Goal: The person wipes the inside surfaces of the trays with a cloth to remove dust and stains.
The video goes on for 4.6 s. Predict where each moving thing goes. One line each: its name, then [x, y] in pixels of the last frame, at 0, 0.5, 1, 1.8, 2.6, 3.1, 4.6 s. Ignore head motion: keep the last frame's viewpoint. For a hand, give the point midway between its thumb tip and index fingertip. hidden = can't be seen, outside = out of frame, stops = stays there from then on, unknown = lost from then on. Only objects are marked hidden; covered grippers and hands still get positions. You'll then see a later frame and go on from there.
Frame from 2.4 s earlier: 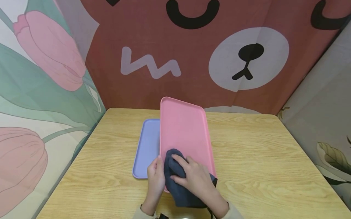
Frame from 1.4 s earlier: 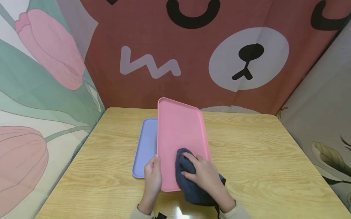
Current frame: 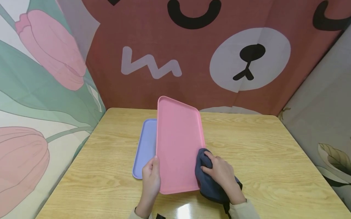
pink plastic tray: [180, 146] [183, 148] [187, 151] [192, 153] [195, 152] [197, 151] [205, 149]
dark gray-blue cloth: [214, 178] [216, 179] [226, 179] [232, 178] [232, 179] hidden [230, 181]
left hand: [162, 161] [163, 163] [166, 163] [174, 163] [178, 159] [180, 157] [188, 155]
right hand: [205, 161] [210, 158] [222, 155] [231, 154] [230, 155] unknown

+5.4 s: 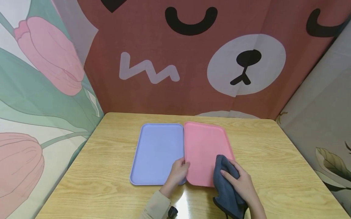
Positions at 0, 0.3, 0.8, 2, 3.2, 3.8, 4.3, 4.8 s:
pink plastic tray: [208, 152] [209, 152] [211, 151] [213, 150] stops
left hand: [191, 161] [193, 162] [195, 161] [193, 157] [198, 161] [194, 158] [170, 151] [141, 154]

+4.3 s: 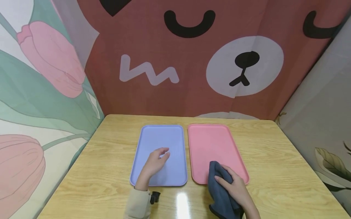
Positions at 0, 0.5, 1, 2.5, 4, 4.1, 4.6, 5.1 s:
lavender-blue plastic tray: [160, 154] [160, 154] [160, 154] [161, 152] [161, 151] [164, 151] [172, 149] [180, 152]
left hand: [170, 152] [141, 155] [136, 161] [134, 163] [138, 160] [140, 159] [149, 159] [158, 163]

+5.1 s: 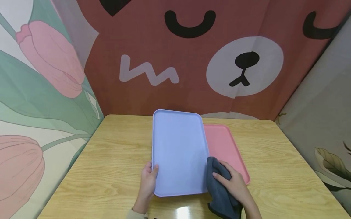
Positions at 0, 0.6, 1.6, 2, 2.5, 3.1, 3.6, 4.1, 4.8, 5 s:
lavender-blue plastic tray: [180, 153] [192, 157] [201, 163] [204, 165] [207, 168] [207, 167] [207, 167] [205, 166] [200, 163] [198, 163]
dark gray-blue cloth: [222, 188] [220, 185] [206, 160] [199, 149] [199, 143] [201, 144] [203, 144] [207, 145] [216, 147] [219, 147]
left hand: [159, 163] [173, 169] [179, 177] [182, 179] [184, 181] [183, 180] [182, 181] [181, 179] [177, 178] [177, 178]
right hand: [216, 166] [214, 162] [199, 140] [193, 130] [195, 125] [197, 125] [199, 126] [204, 127] [215, 130] [218, 130]

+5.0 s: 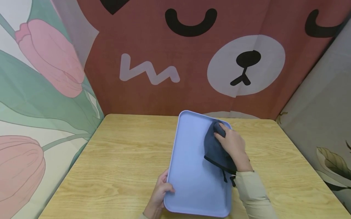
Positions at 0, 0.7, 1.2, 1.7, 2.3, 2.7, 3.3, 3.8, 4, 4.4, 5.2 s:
lavender-blue plastic tray: [200, 162] [198, 162] [198, 161] [198, 160] [200, 160] [202, 161] [204, 164] [206, 166] [207, 166] [206, 165] [203, 164]
dark gray-blue cloth: [220, 147] [223, 148] [221, 148] [217, 148] [209, 148] [205, 147] [200, 146] [198, 146] [198, 146] [199, 146] [205, 147]
left hand: [178, 178] [175, 177] [175, 177] [177, 177] [179, 178] [181, 179] [183, 179] [184, 181] [184, 182] [184, 181] [181, 179]
right hand: [219, 129] [225, 130] [223, 129] [219, 129] [210, 127] [206, 126] [201, 125] [199, 125] [199, 125] [200, 125] [207, 127]

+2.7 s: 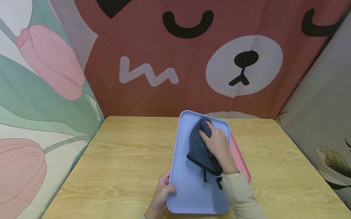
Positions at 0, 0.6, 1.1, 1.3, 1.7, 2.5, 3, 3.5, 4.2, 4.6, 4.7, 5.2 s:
lavender-blue plastic tray: [201, 161] [203, 164] [205, 166] [206, 166] [205, 166] [202, 164] [198, 161] [195, 159] stops
dark gray-blue cloth: [204, 147] [199, 146] [197, 146] [196, 146] [197, 146] [204, 147] [209, 148] [215, 150] [216, 151] [214, 152] [212, 152] [208, 152]
right hand: [205, 127] [200, 125] [197, 125] [197, 125] [198, 125] [205, 127] [211, 128] [218, 130] [220, 132] [217, 132] [216, 132] [210, 132]

